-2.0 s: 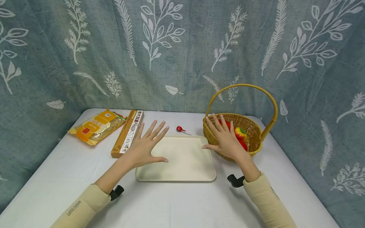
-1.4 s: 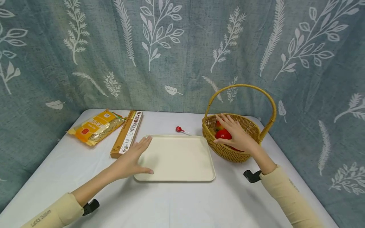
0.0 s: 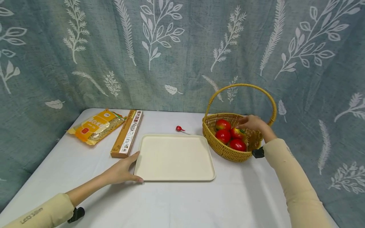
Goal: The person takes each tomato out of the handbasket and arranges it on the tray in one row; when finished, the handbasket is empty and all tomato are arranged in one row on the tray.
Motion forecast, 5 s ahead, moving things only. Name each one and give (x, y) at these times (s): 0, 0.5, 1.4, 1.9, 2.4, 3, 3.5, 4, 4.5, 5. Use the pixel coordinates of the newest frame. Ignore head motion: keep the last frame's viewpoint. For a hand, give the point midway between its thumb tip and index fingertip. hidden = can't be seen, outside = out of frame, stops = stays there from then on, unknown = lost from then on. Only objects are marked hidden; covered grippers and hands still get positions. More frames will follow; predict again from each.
red and yellow tomato: (238, 133) (238, 133) (238, 132) (237, 130) (236, 128) (237, 128) (225, 127) (209, 131) (189, 132) (174, 134)
right hand: (239, 124) (239, 126) (241, 132) (242, 127) (240, 125) (239, 125) (229, 126) (214, 129) (194, 130) (179, 132)

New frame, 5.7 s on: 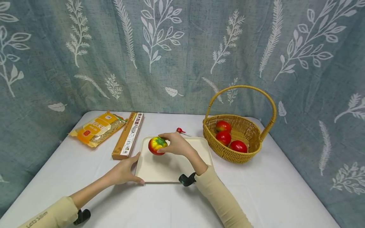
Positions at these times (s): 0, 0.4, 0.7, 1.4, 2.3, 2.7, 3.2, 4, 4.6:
red and yellow tomato: (158, 146) (152, 153) stops
right hand: (163, 143) (158, 149) (157, 147) (156, 149) (157, 148) (160, 146) (167, 144) (179, 141) (187, 139)

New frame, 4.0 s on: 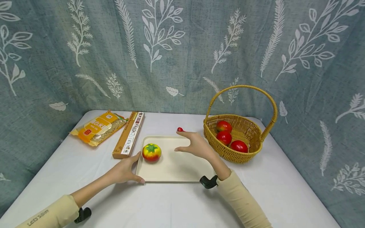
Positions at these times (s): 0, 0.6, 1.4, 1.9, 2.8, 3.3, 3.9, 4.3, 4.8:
right hand: (180, 140) (188, 139) (198, 138) (204, 137) (216, 129) (218, 124) (220, 121) stops

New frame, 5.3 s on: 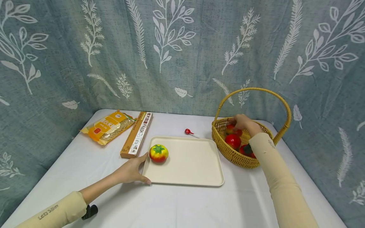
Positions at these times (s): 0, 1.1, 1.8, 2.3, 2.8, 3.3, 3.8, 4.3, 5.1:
red and yellow tomato: (233, 129) (237, 127) (238, 124) (238, 124) (236, 125) (230, 126) (221, 127) (213, 134) (196, 145)
right hand: (233, 126) (237, 123) (238, 120) (239, 120) (241, 120) (235, 122) (229, 123) (221, 129) (204, 141)

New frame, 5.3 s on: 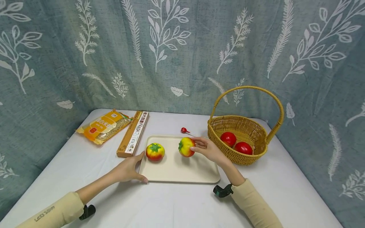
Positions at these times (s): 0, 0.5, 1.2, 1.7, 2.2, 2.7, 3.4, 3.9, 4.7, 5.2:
red and yellow tomato: (187, 147) (179, 152) (177, 153) (180, 154) (183, 155) (179, 154) (174, 154) stops
right hand: (195, 142) (186, 146) (184, 147) (188, 150) (191, 151) (187, 151) (183, 151) stops

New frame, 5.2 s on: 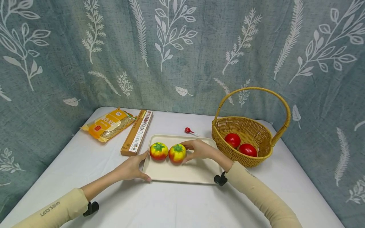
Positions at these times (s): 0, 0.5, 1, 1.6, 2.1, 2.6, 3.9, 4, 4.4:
right hand: (185, 152) (191, 149) (198, 148) (210, 139) (222, 131) (231, 127) (229, 131) (228, 132) (230, 135)

